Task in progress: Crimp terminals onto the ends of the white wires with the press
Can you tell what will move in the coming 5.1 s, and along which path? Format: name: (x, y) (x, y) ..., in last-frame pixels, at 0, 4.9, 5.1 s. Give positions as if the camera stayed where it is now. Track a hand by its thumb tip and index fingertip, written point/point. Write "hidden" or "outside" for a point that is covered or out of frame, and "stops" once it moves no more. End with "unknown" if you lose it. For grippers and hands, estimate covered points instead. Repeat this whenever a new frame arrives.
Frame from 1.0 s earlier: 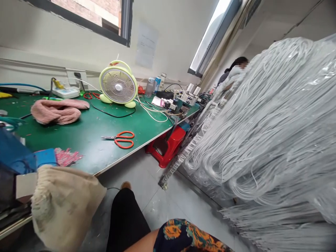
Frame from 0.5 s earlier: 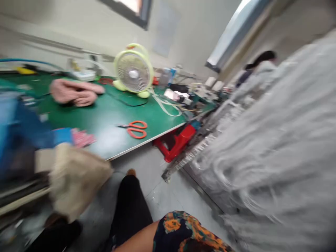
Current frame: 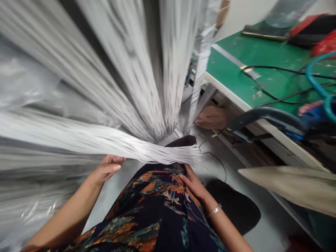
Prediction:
large bundle of white wires: (116, 143) (240, 186) (224, 173)
left hand: (125, 159)/(131, 145) (272, 200)/(267, 179) (261, 173)/(257, 162)
right hand: (181, 173)/(182, 160) (278, 191)/(275, 168) (274, 171)/(256, 163)

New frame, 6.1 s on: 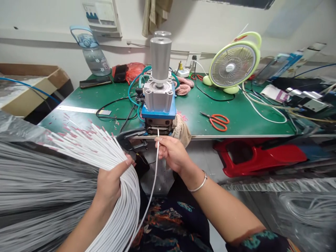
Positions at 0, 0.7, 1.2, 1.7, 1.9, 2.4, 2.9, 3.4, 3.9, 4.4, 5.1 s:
large bundle of white wires: (125, 185) (135, 188) (125, 178) (136, 185) (139, 184) (129, 178) (140, 185) (131, 181) (142, 187) (124, 176) (134, 186)
small bunch of white wires: (153, 185) (158, 183) (156, 174) (159, 178) (159, 180) (156, 174) (158, 177) (156, 175) (158, 183) (153, 172) (154, 177)
left hand: (131, 159)/(126, 154) (147, 165)/(143, 157) (129, 147)/(124, 142) (146, 160)/(143, 155) (150, 159)/(147, 150) (133, 148)/(130, 145) (152, 161)/(149, 151) (136, 152)/(131, 148) (152, 163)/(150, 156) (122, 145)/(118, 139) (142, 162)/(139, 156)
right hand: (158, 138)/(157, 141) (157, 148)/(153, 150) (161, 129)/(159, 134) (159, 146)/(156, 148) (155, 143)/(153, 149) (163, 135)/(162, 140) (157, 145)/(153, 148) (160, 133)/(158, 137) (154, 149)/(152, 153) (160, 129)/(157, 132) (157, 137)/(154, 142)

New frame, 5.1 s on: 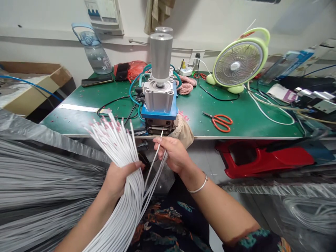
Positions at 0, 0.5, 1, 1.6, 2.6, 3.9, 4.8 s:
large bundle of white wires: (133, 188) (127, 185) (127, 185) (127, 186) (126, 184) hidden (121, 179)
left hand: (141, 163)/(139, 157) (134, 160)/(131, 153) unknown
right hand: (157, 137)/(154, 142) (159, 135)/(160, 142) (154, 143)/(153, 148) (162, 135)/(163, 142) (162, 143)/(158, 148) (153, 145)/(150, 150) (161, 140)/(159, 147)

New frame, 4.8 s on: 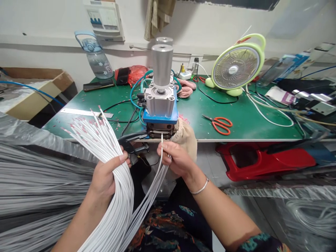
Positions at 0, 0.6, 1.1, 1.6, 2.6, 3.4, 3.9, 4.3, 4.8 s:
large bundle of white wires: (122, 183) (135, 196) (124, 195) (124, 195) (117, 186) (130, 195) (124, 196) (126, 193) (136, 192)
small bunch of white wires: (156, 183) (150, 187) (150, 188) (140, 200) (154, 179) (157, 189) (155, 181) (158, 182) (157, 183)
left hand: (127, 155)/(123, 148) (149, 169)/(147, 162) (138, 166)/(136, 162) (138, 167)/(134, 163) (119, 158)/(116, 153) (142, 173)/(137, 161) (129, 174)/(125, 170) (131, 171)/(127, 167) (147, 172)/(142, 157)
right hand: (161, 144)/(160, 150) (159, 145)/(140, 148) (165, 149)/(160, 149) (138, 174)/(134, 174) (162, 135)/(161, 142) (156, 154)/(151, 153) (160, 140)/(159, 144) (161, 145)/(160, 151) (151, 157)/(149, 159)

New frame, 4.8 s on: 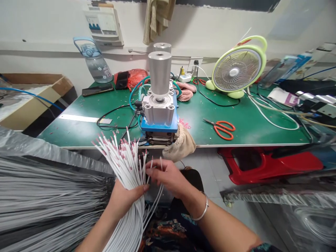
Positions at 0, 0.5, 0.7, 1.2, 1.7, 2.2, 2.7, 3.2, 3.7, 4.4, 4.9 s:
large bundle of white wires: (134, 206) (119, 190) (120, 189) (137, 200) (121, 183) (135, 195) (118, 185) (124, 184) (139, 202) (127, 195) (139, 204)
small bunch of white wires: (157, 197) (154, 184) (155, 184) (160, 197) (157, 187) (157, 206) (154, 196) (156, 196) (158, 195) (157, 188) (160, 195)
left hand: (147, 183)/(141, 167) (116, 158)/(111, 152) (117, 159)/(114, 153) (148, 176)/(143, 168) (120, 153)/(118, 147) (144, 168)/(140, 162) (113, 148)/(109, 145) (122, 147)/(118, 143) (149, 176)/(146, 165) (130, 163)/(124, 158) (150, 178)/(148, 168)
right hand: (150, 168)/(149, 169) (160, 142)/(157, 146) (161, 143)/(159, 148) (154, 162)/(151, 165) (164, 141)/(162, 149) (147, 174)/(144, 177) (159, 151)/(155, 155) (163, 153)/(159, 161) (153, 164)/(148, 164) (162, 146)/(158, 153) (153, 163)/(149, 168)

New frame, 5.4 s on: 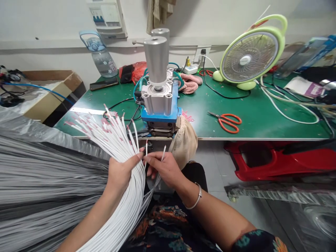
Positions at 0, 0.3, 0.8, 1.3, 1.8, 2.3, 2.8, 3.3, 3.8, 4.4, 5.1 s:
large bundle of white wires: (134, 183) (125, 172) (131, 174) (141, 193) (129, 182) (138, 187) (130, 179) (139, 184) (131, 177) (139, 177) (132, 166)
small bunch of white wires: (154, 186) (156, 176) (158, 178) (161, 180) (158, 176) (159, 183) (158, 178) (159, 190) (158, 175) (162, 187) (158, 175)
left hand: (142, 154)/(138, 149) (121, 137)/(115, 134) (132, 145)/(126, 140) (153, 171)/(148, 158) (130, 154)/(126, 150) (148, 162)/(143, 156) (133, 153)/(131, 148) (150, 161)/(145, 153) (133, 144)/(128, 140) (148, 152)/(144, 145) (133, 130)/(128, 128)
right hand: (146, 157)/(142, 163) (162, 139)/(161, 146) (163, 147)/(159, 158) (157, 148)/(155, 155) (163, 136)/(159, 141) (155, 148)/(152, 155) (165, 137)/(162, 142) (153, 154)/(149, 156) (164, 134)/(161, 137) (155, 156)/(155, 163) (164, 132)/(161, 140)

